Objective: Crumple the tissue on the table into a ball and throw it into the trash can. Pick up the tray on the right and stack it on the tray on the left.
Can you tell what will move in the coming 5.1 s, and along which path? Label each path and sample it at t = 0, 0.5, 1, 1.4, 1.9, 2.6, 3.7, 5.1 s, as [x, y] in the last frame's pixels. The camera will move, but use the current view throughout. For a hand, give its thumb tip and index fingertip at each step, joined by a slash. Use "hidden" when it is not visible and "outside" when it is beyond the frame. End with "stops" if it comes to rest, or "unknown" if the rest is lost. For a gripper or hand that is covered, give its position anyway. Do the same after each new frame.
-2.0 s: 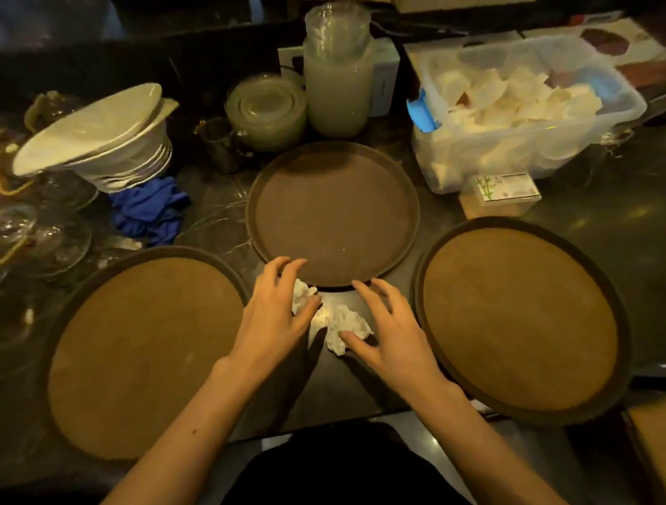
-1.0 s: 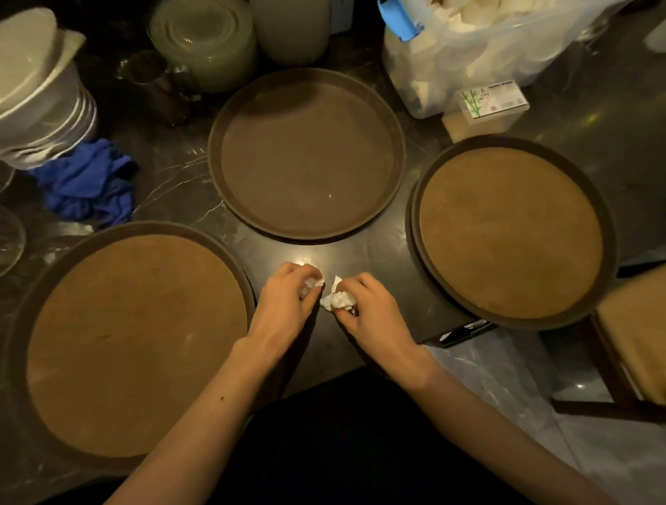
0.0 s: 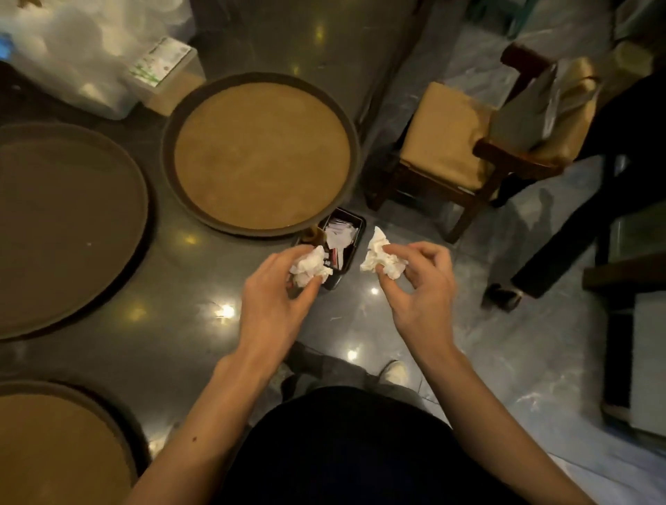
small crumpled white tissue: [310, 267] [481, 259] [491, 238] [456, 204] [412, 203] [345, 240] hidden hidden
larger crumpled white tissue: [382, 256] [531, 265] [530, 233] [488, 193] [432, 188] [367, 223] hidden hidden
left hand: [319, 277]/[315, 248] [489, 266]/[485, 246] [504, 247]/[494, 223] [467, 204]/[455, 194] [423, 197]/[409, 193] [353, 237]/[344, 237] [346, 240]/[335, 241] [447, 261]/[418, 256]
right hand: [380, 270]/[383, 248] [535, 275]/[541, 258] [533, 242]/[535, 227] [493, 199]/[492, 187] [437, 191]/[432, 183] [368, 225]/[364, 220] [358, 235]/[350, 219] [449, 247]/[429, 224]

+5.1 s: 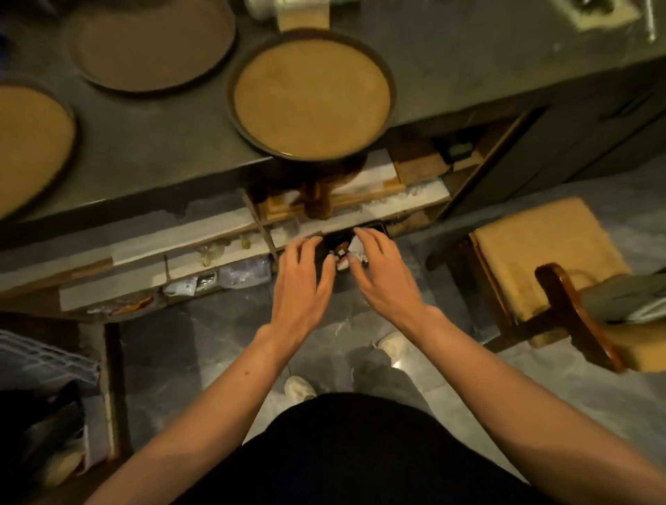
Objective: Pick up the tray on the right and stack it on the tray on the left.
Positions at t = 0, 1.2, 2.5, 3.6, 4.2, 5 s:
round tray with tan liner: [311, 97] [315, 93] [297, 110] [6, 227] outside outside
left hand: [327, 256]/[318, 238] [261, 83]/[230, 75] [215, 92]/[186, 97] outside outside outside
right hand: [349, 255]/[357, 228] [362, 64]/[384, 25] [358, 63]/[383, 55] [40, 150]/[73, 120] [30, 112]/[62, 92] [23, 111]/[52, 93]

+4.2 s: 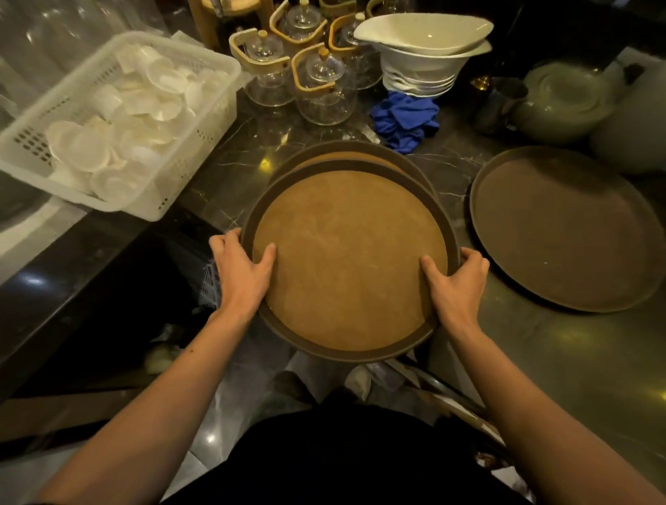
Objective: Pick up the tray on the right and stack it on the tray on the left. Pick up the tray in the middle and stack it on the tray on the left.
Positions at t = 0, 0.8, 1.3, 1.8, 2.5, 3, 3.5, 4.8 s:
round tray with tan liner: [350, 259] [347, 222] [345, 222] [341, 214] stops
dark brown round tray: [567, 229] [567, 229] [567, 229] [567, 229] [567, 229] [559, 229] [551, 232] [427, 228]
left hand: [275, 240]/[243, 226] [284, 206]/[259, 192] [283, 207]/[254, 185] [345, 188]/[338, 166] [504, 196]/[487, 166] [508, 187]/[478, 158] [505, 182]/[483, 167] [348, 182]/[324, 161]
right hand: [426, 253]/[459, 247] [410, 221]/[439, 219] [411, 223]/[447, 216] [448, 232]/[484, 221] [627, 272]/outside [639, 269]/outside [631, 262]/outside [519, 256]/[556, 260]

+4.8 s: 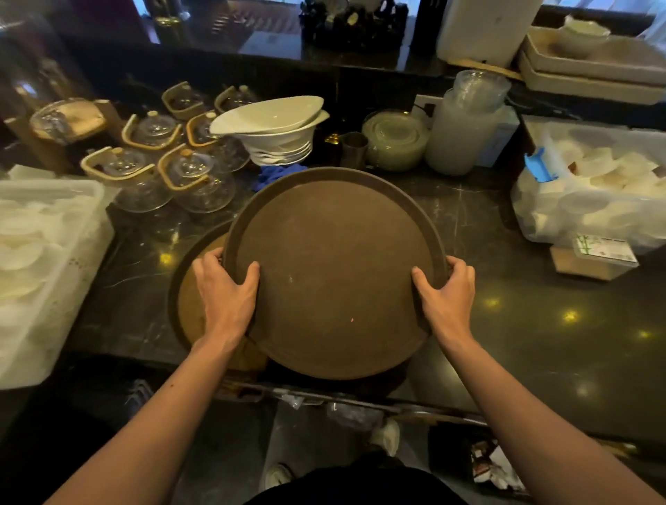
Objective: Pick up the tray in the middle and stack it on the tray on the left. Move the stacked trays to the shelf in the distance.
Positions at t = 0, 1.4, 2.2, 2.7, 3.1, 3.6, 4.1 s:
dark brown round tray: [336, 273] [275, 296] [268, 297] [266, 295] [268, 295] [271, 294] [220, 332]
left hand: [250, 261]/[220, 250] [179, 325]/[162, 315] [180, 320]/[157, 308] [195, 310]/[155, 298] [202, 300]/[160, 289] [201, 297]/[161, 311] [128, 380]/[77, 411]
right hand: [413, 268]/[440, 259] [333, 263]/[351, 249] [326, 262]/[347, 244] [321, 280]/[355, 249] [315, 272]/[351, 249] [317, 265]/[343, 240] [270, 275]/[282, 235]

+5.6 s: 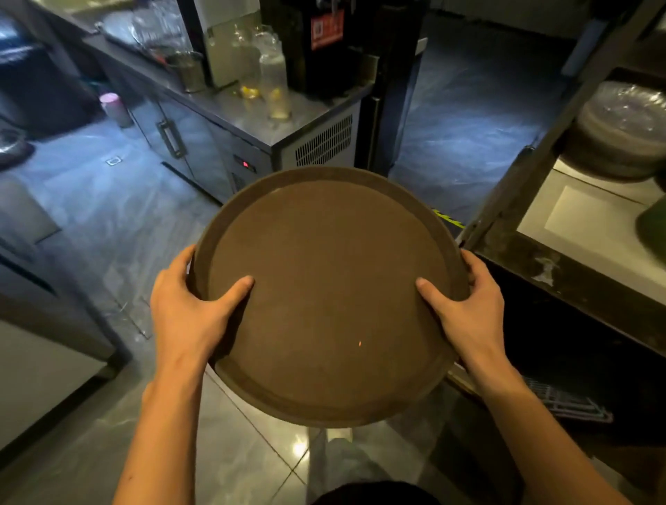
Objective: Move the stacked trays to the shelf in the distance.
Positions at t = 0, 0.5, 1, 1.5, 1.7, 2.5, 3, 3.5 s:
dark brown round tray: [329, 297] [364, 108] [378, 29] outside outside outside outside outside
left hand: [257, 267]/[207, 235] [310, 84]/[278, 56] outside outside outside outside outside outside
right hand: [416, 270]/[454, 240] [434, 99]/[461, 80] [434, 19]/[463, 4] outside outside outside outside outside

